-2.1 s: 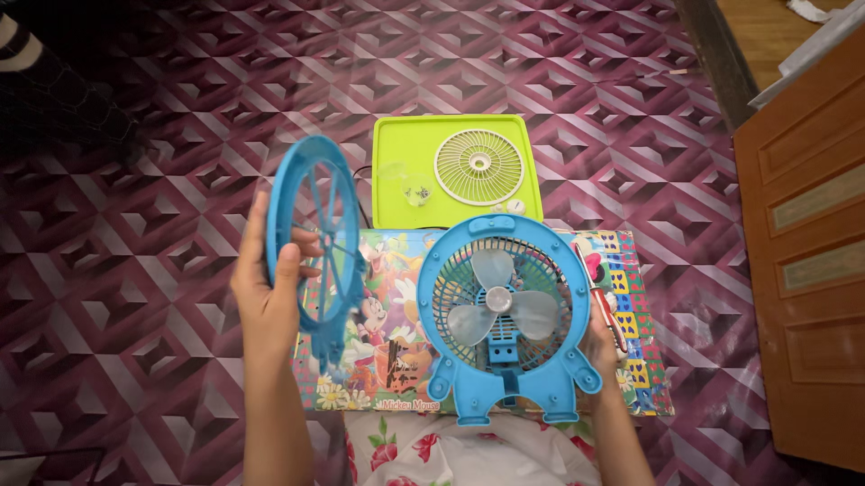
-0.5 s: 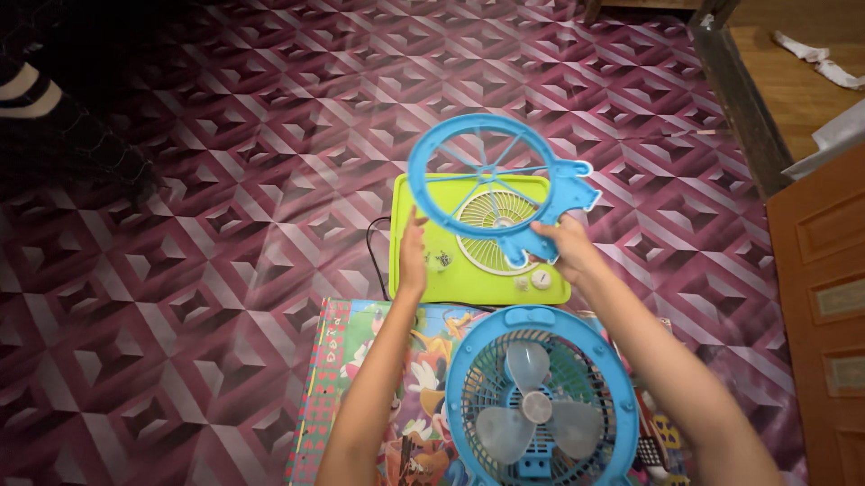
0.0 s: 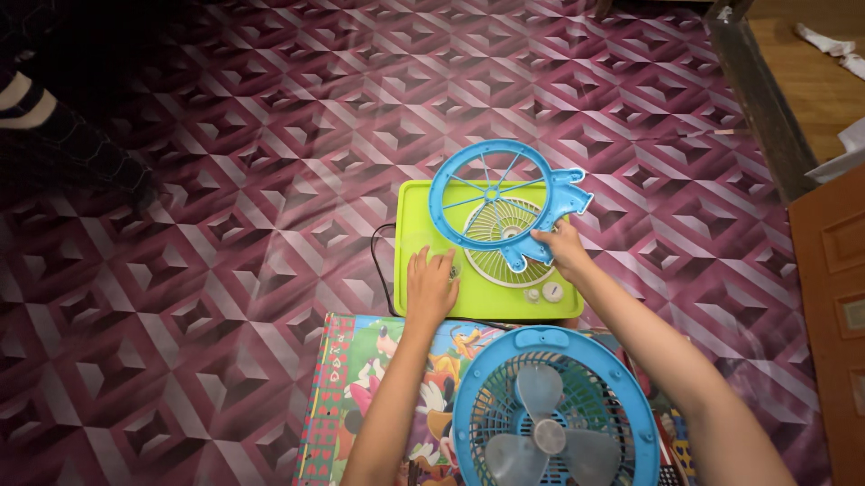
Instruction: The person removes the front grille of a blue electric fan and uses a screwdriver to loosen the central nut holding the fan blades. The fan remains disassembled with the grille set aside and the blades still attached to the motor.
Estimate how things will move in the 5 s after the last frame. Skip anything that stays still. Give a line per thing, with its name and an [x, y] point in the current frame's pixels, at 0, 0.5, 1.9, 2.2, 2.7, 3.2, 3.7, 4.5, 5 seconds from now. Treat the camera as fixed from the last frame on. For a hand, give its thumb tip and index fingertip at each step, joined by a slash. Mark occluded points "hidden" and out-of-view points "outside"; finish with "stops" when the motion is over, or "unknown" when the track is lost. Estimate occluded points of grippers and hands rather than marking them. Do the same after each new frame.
blue spoked front fan cover: [495, 197] [496, 202] [432, 237] [423, 252] stops
small clear container of screws: [453, 271] [450, 280] [416, 341] [422, 338] [504, 270] [526, 308] [514, 311] [513, 320] [516, 325]
left hand: [457, 279]/[452, 247] [449, 290]/[450, 254] [419, 356]/[421, 307] [421, 353]/[423, 304] [500, 295]/[508, 234] [488, 324]/[481, 284] [489, 329]/[488, 301] [472, 322]/[452, 278] [469, 315]/[445, 277]
right hand: [532, 230]/[534, 219] [528, 236]/[532, 226] [447, 302]/[430, 278] [447, 294]/[436, 269] [511, 267]/[507, 256] [542, 297]/[534, 289] [532, 300]/[522, 293] [523, 305]/[508, 299] [537, 298]/[530, 275]

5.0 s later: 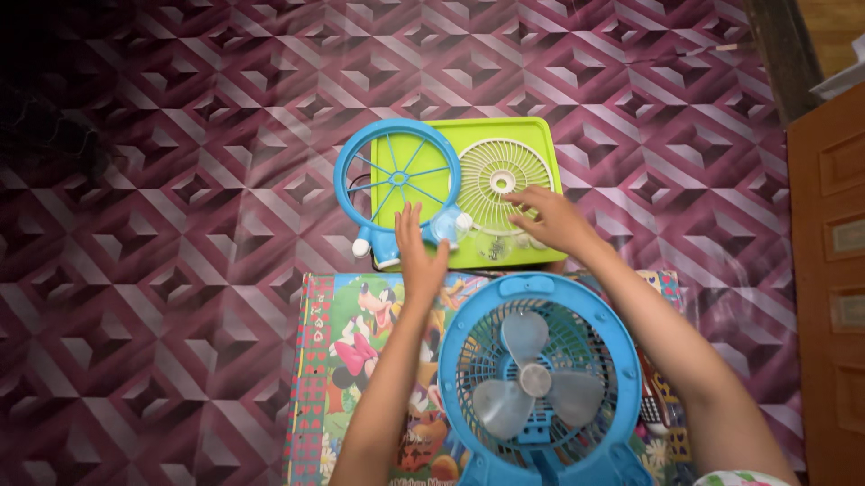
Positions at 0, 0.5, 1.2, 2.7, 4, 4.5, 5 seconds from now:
blue fan body with blades: [537, 381] [551, 446] [531, 484] outside [466, 457] [471, 482] outside
stars-and-stripes screwdriver: [649, 402] [649, 402] [649, 402] outside outside outside outside
left hand: [444, 241]/[418, 204] [436, 398]/[429, 348] [446, 429]/[429, 381] [436, 464]/[420, 382] [434, 464]/[430, 385] stops
right hand: [510, 220]/[504, 198] [635, 352]/[626, 329] [622, 368]/[594, 367] outside outside outside outside

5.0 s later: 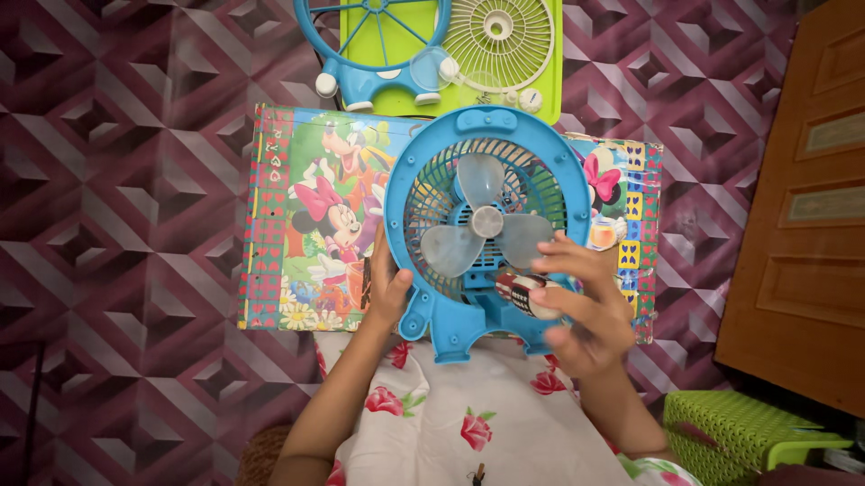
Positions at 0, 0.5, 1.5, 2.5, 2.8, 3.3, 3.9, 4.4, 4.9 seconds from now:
blue fan body with blades: [487, 227] [486, 226] [481, 222] [480, 220] [480, 220] [482, 216] [479, 209] stops
left hand: [405, 273]/[405, 212] [403, 273]/[405, 212] [401, 267]/[397, 209] [403, 266]/[399, 205] [406, 264]/[398, 203] [408, 263]/[403, 201] [408, 254]/[409, 201] [406, 254]/[399, 194] [404, 257]/[396, 195]
right hand: [536, 323]/[539, 292] [540, 308]/[536, 288] [529, 313]/[542, 296] [513, 324]/[543, 294] [541, 308]/[542, 287] [542, 303]/[544, 288] [516, 315]/[532, 278] [532, 302]/[551, 275] [524, 304]/[542, 285]

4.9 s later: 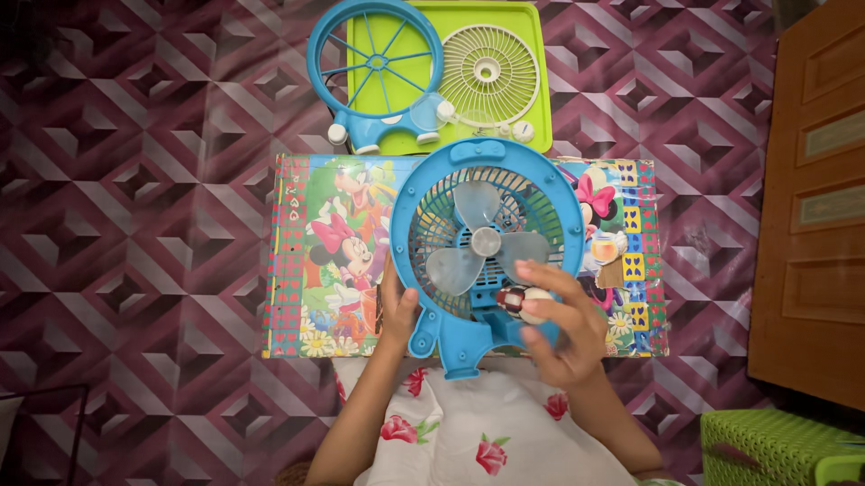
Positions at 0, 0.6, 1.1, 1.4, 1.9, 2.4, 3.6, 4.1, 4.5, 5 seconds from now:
blue fan body with blades: [485, 247] [486, 248] [488, 248] [487, 249] [489, 229] stops
stars-and-stripes screwdriver: [520, 301] [523, 301] [600, 281] [623, 271] [606, 258] [606, 250] [614, 221] [606, 235] [605, 256] [602, 264]
left hand: [411, 292]/[404, 238] [414, 294]/[409, 239] [413, 295]/[413, 243] [413, 296]/[411, 243] [376, 257]/[350, 222] [498, 247]/[500, 215] [413, 115]/[411, 95] [458, 108]/[466, 81] [475, 118]/[486, 102] [483, 129]/[494, 110]
right hand: [523, 327]/[533, 304] [502, 306]/[531, 270] [606, 284]/[664, 250] [676, 264]/[684, 239] [652, 259]/[637, 250] [652, 259]/[660, 241] [639, 215]/[621, 201] [632, 227]/[613, 212] [632, 245]/[614, 228] [632, 252]/[612, 234]

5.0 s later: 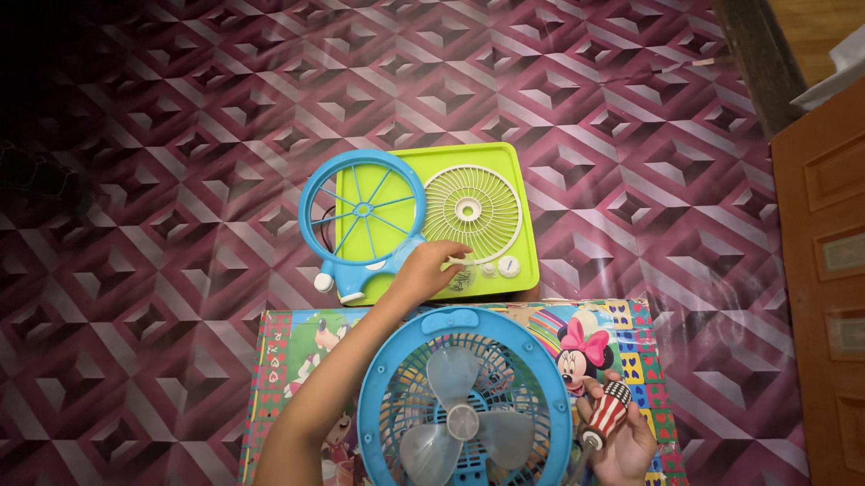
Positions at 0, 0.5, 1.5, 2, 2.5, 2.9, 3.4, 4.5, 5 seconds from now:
blue fan body with blades: [464, 412] [464, 412] [467, 463] [467, 461] [464, 451] [466, 456] [465, 456] [458, 452] [458, 454]
stars-and-stripes screwdriver: [604, 417] [600, 400] [626, 473] outside outside outside outside outside outside
left hand: [459, 268]/[469, 249] [359, 340]/[361, 324] [385, 444]/[394, 425] [383, 449]/[391, 429] [383, 449]/[389, 425] [381, 452]/[389, 429] [382, 450]/[387, 428] [383, 443]/[389, 417] [385, 440]/[395, 426]
right hand: [636, 406]/[613, 377] [630, 394]/[605, 365] outside/[712, 446] outside outside outside outside outside outside

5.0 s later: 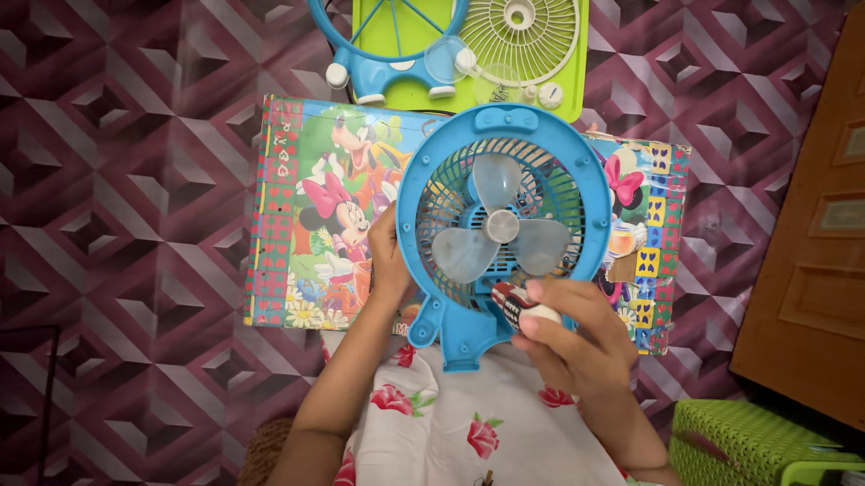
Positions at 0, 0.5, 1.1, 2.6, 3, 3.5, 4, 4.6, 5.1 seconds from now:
stars-and-stripes screwdriver: [519, 308] [513, 306] [519, 313] [525, 301] [528, 303] [526, 303] [534, 303] [532, 297] [558, 309]
right hand: [508, 328]/[527, 315] [496, 331]/[518, 318] [490, 338]/[528, 320] [519, 326]/[535, 308] [531, 326]/[541, 309] [534, 331]/[544, 314] [507, 330]/[545, 304] [535, 311]/[552, 290] [542, 318]/[591, 297]

